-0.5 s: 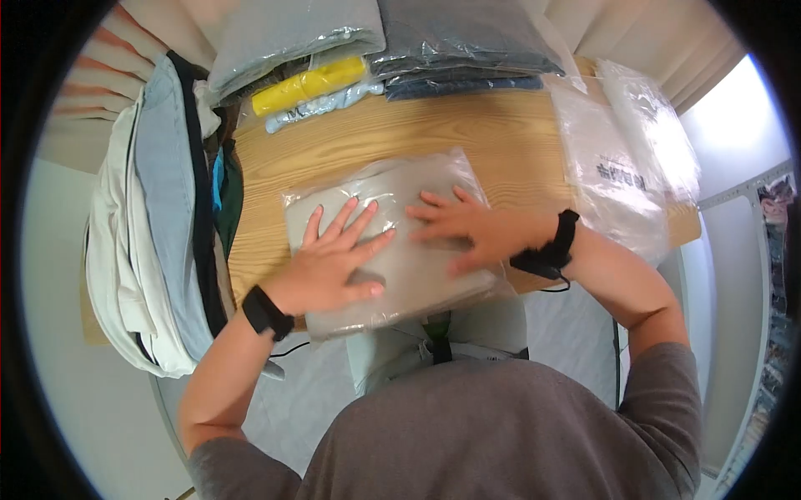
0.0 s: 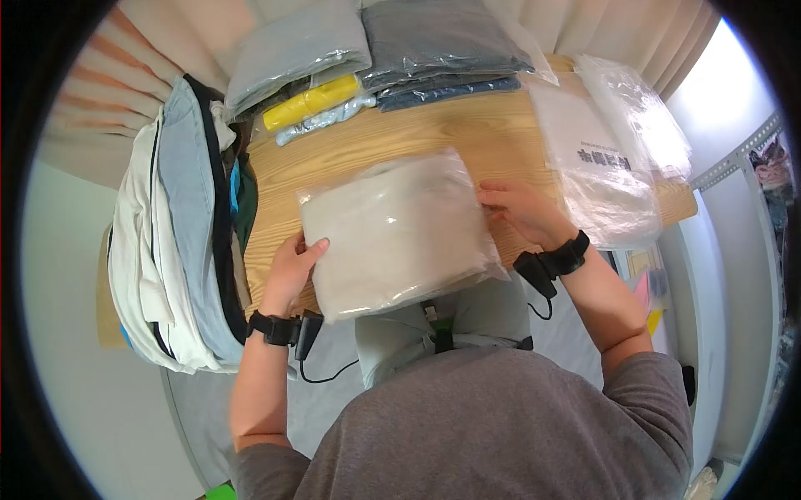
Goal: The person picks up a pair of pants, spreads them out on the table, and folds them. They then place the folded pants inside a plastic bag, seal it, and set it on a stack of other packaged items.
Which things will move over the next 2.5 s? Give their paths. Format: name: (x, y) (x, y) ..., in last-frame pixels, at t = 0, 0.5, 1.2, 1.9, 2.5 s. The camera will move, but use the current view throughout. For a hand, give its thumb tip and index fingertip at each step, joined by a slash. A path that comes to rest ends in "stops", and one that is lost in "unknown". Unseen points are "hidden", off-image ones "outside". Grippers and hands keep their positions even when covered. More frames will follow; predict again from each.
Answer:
beige pants in clear plastic bag: (400, 235) (466, 246) (455, 226) outside (280, 30)
left hand: (326, 239)/(324, 234) (400, 245)/(398, 241) (335, 253)/(371, 247) (264, 264)/(283, 258) (268, 266)/(283, 258)
right hand: (481, 199)/(473, 196) (527, 334)/(522, 313) (551, 240)/(506, 209) outside (286, 46)/(297, 67)

